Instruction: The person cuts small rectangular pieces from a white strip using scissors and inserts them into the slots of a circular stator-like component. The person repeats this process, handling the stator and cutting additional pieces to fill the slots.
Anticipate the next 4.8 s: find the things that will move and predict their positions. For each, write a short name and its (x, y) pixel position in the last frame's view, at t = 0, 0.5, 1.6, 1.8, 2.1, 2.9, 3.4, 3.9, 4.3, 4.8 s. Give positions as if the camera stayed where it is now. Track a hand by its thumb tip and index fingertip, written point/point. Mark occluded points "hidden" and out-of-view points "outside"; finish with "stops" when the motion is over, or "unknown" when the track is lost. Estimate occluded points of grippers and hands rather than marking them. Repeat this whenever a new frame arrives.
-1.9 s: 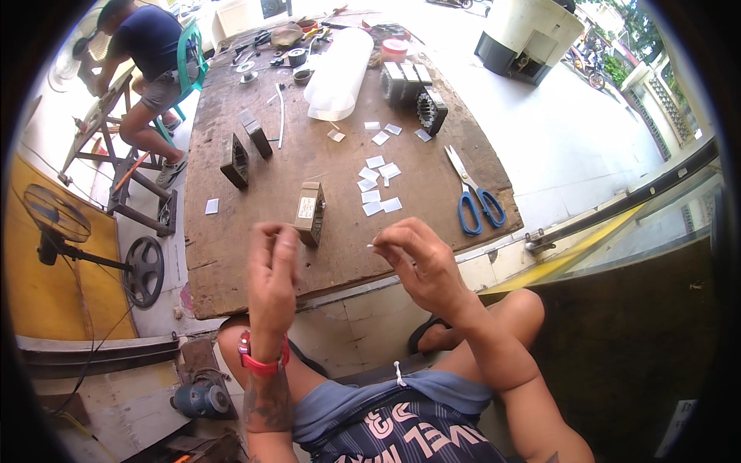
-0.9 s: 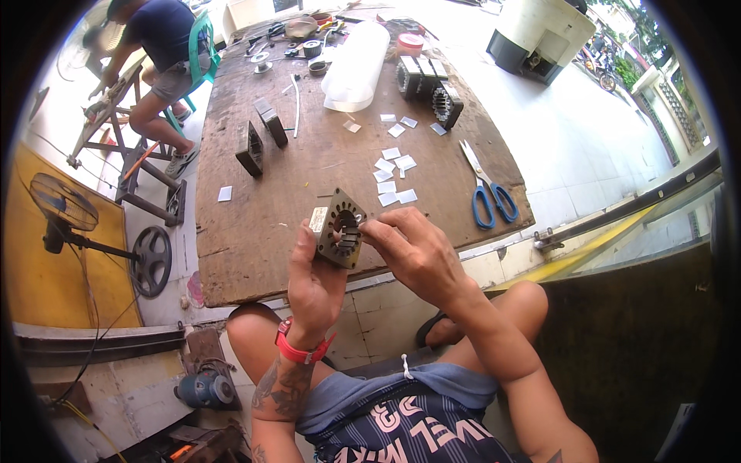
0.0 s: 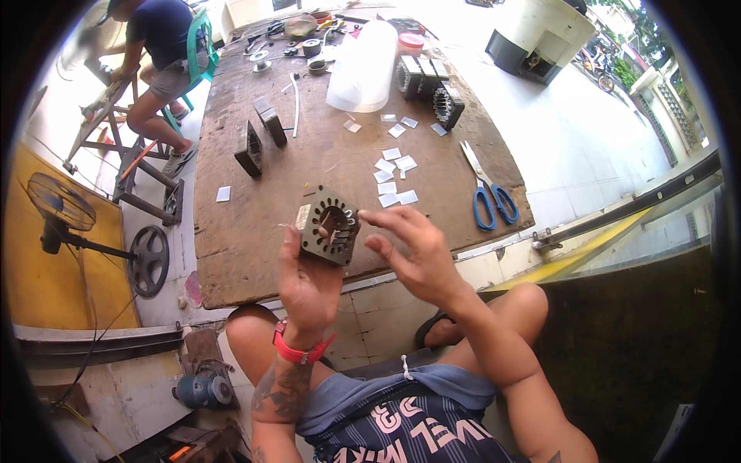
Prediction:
square metal stator core with slotted bore: (329, 226) (292, 222) (333, 246) (332, 248) (334, 248) (332, 247) (326, 247) (332, 254) (328, 255) (277, 223)
small white insulation piece: (388, 200) (388, 200) (359, 233) (350, 236) (350, 238) (353, 235) (345, 228) (353, 245) (352, 248) hidden
left hand: (277, 230)/(318, 220) (253, 217)/(281, 197) (292, 225)/(309, 213) (293, 227)/(309, 213) (293, 227)/(309, 214) (287, 228)/(314, 206) (280, 226)/(315, 209) (289, 235)/(314, 213) (284, 236)/(309, 212) (226, 215)/(266, 188)
right hand: (375, 236)/(374, 213) (415, 196)/(415, 187) (366, 245)/(363, 228) (369, 251)/(357, 235) (377, 252)/(353, 235) (365, 244)/(361, 227) (359, 254)/(358, 235) (370, 237)/(351, 223) (364, 239)/(350, 222) (397, 170)/(398, 164)

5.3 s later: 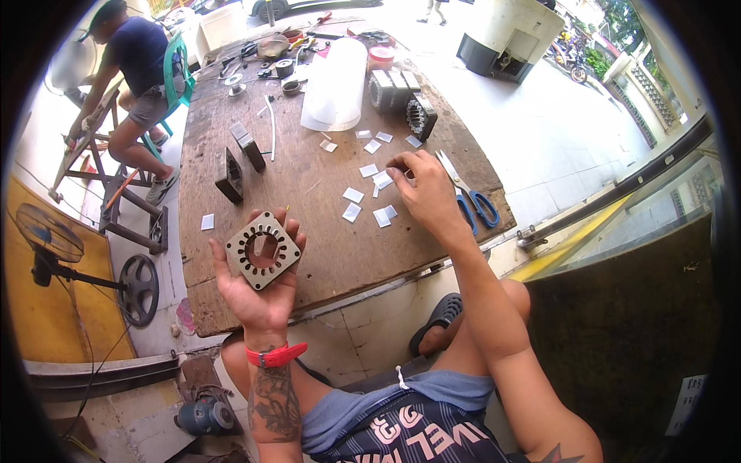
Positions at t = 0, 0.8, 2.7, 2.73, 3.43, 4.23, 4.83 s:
square metal stator core with slotted bore: (263, 250) (279, 252) (303, 266) (302, 262) (276, 258) (290, 259) (292, 262)
small white insulation piece: (383, 137) (383, 136) (314, 250) (313, 247) hidden hidden hidden
small white insulation piece: (368, 170) (368, 170) (368, 170) (368, 170) (368, 170) (324, 254) (313, 255)
left hand: (210, 243)/(259, 211) (224, 236)/(276, 210) (249, 250)/(293, 221) (247, 249)/(293, 219) (221, 246)/(275, 210) (234, 252)/(277, 214) (241, 255)/(277, 216)
right hand: (390, 173)/(391, 169) (389, 138)/(394, 134) (333, 275)/(328, 249) (333, 275)/(327, 250) (385, 166)/(386, 159) (330, 263)/(325, 243) (340, 268)/(318, 252)

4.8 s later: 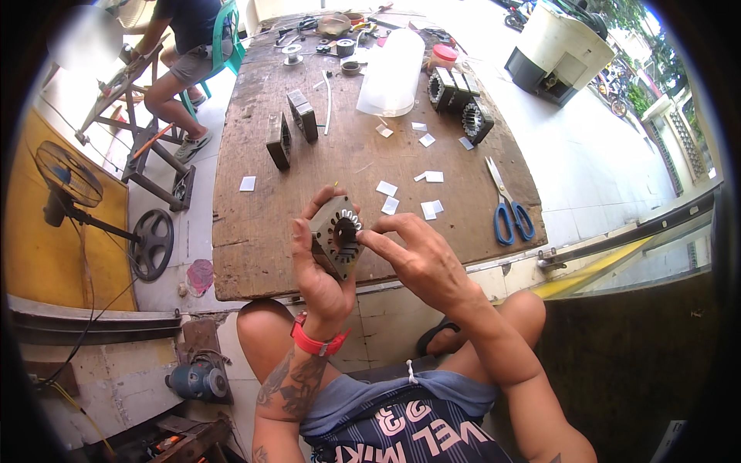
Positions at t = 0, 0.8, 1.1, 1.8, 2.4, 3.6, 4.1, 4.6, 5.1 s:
square metal stator core with slotted bore: (338, 237) (338, 238) (348, 236) (318, 197) stops
blue-handled scissors: (507, 204) (507, 204) (507, 204) (507, 204) (506, 203) (414, 292) (415, 292) (423, 285) (464, 253)
small white insulation piece: (359, 235) (365, 236) (369, 234) (404, 210) (396, 229) (388, 226) (388, 228) (395, 235) hidden
left hand: (287, 221)/(328, 188) (282, 223)/(329, 191) (310, 224)/(339, 186) (336, 213)/(312, 175) (385, 234)/(391, 225) (381, 226)/(379, 212) (382, 227)/(380, 213) (392, 235)/(389, 223) (383, 215)/(377, 202)
right hand: (381, 253)/(365, 232) (373, 247)/(372, 227) (374, 242)/(375, 229) (420, 209)/(415, 211) (505, 220)/(517, 211) (391, 312)/(400, 290) (390, 310)/(400, 293) (399, 296)/(407, 283) (438, 262)/(447, 250)

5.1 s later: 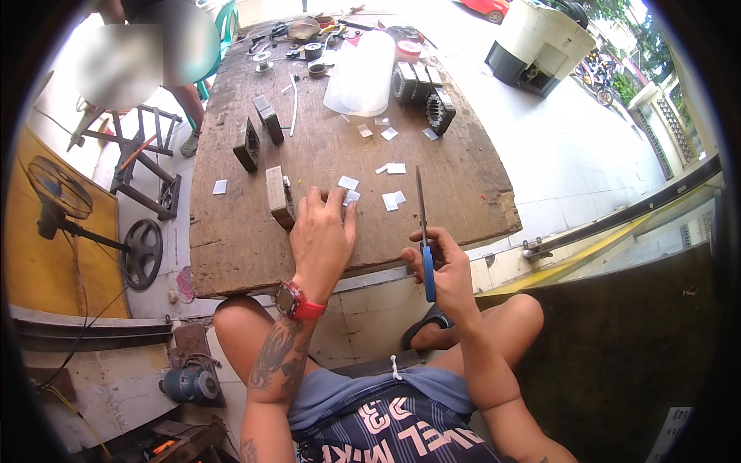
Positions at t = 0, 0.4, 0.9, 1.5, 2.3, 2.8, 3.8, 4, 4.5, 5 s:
square metal stator core with slotted bore: (280, 197) (280, 197) (280, 197) (280, 197) (280, 197) (280, 197) (328, 232) (326, 231) (329, 232) (307, 220)
blue-handled scissors: (425, 241) (403, 258) (380, 276) (379, 277) (482, 203) stops
small white insulation piece: (352, 198) (352, 205) (346, 212) (346, 214) (393, 243) (372, 208) (351, 225) (345, 228) (353, 226) hidden
left hand: (348, 209)/(342, 197) (351, 209)/(350, 194) (345, 216)/(338, 201) (347, 219)/(342, 205) (384, 248)/(377, 241) (279, 196)/(269, 198) (280, 221)/(321, 221) (279, 219)/(320, 224) (280, 220)/(323, 234) (249, 214)/(292, 209)
right hand: (402, 252)/(413, 240) (381, 273)/(389, 260) (359, 298)/(368, 277) (358, 295)/(369, 282) (444, 218)/(453, 194) (377, 213)/(372, 205) (365, 242)/(356, 223) (371, 245)/(350, 227) (366, 239)/(359, 218) (368, 226)/(367, 208)

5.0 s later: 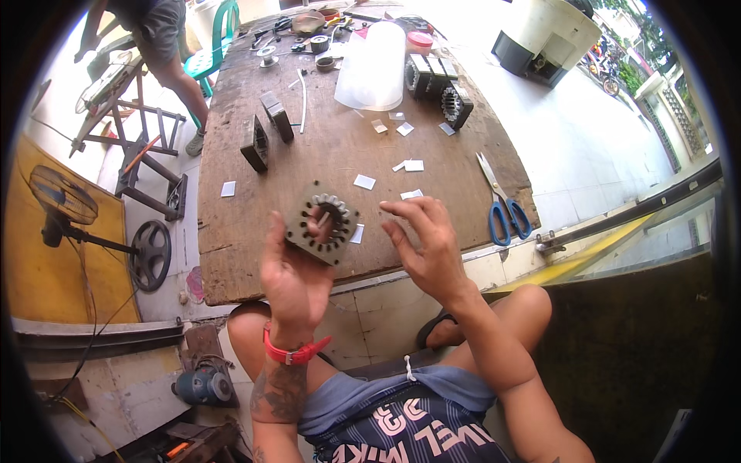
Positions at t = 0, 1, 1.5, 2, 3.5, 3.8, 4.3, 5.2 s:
square metal stator core with slotted bore: (323, 223) (335, 228) (345, 233) (333, 231) (286, 201) (286, 201) (307, 209) (355, 236)
small white insulation piece: (357, 234) (378, 230) (363, 236) (355, 223) hidden hidden hidden hidden
small white insulation piece: (408, 196) (408, 196) (408, 196) (408, 196) (399, 240) (389, 240) (397, 233) (377, 231)
small white insulation piece: (417, 193) (417, 193) (417, 193) (417, 193) (410, 248) stops
left hand: (261, 218)/(307, 212) (284, 222)/(325, 220) (297, 230)/(336, 230) (282, 230)/(317, 232) (381, 239)/(372, 236) (363, 229)/(358, 225) (266, 208)/(296, 209) (314, 253)/(357, 247)
right hand: (387, 227)/(386, 208) (381, 244)/(381, 220) (380, 246)/(371, 228) (357, 256)/(358, 223) (422, 248)/(420, 232) (400, 249)/(402, 233) (393, 244)/(395, 223) (389, 251)/(383, 231)

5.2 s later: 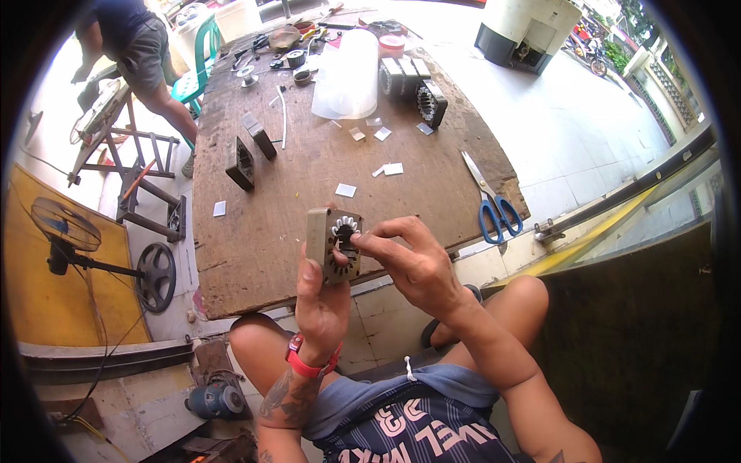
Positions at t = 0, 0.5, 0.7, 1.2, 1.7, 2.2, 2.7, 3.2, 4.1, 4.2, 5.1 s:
square metal stator core with slotted bore: (335, 244) (317, 235) (291, 220) (293, 218) (294, 225) (317, 252) (312, 244) (276, 221) stops
blue-handled scissors: (491, 199) (491, 199) (491, 199) (491, 199) (491, 199) (491, 199) (491, 199) (491, 199) (489, 212) (482, 210) (381, 287)
small white insulation piece: (391, 249) (391, 249) (391, 249) (394, 225) (374, 243) (345, 251) (352, 239) (372, 231) (344, 235) (344, 237) (327, 230)
left hand: (297, 263)/(337, 255) (272, 252)/(308, 240) (255, 233)/(281, 217) (276, 223)/(295, 210) (252, 233)/(280, 229) (302, 289)/(314, 227) (300, 269)/(313, 216) (289, 237)/(284, 229) (340, 235)/(339, 221) (340, 234)/(338, 219) (327, 229)/(323, 215)
right hand: (372, 255)/(361, 237) (369, 254)/(366, 224) (403, 254)/(401, 236) (395, 231)/(393, 211) (375, 247)/(376, 231) (355, 261)/(352, 244) (365, 249)/(359, 231) (383, 233)/(382, 223) (492, 233)/(497, 204) (481, 233)/(487, 203) (360, 308)/(372, 286)

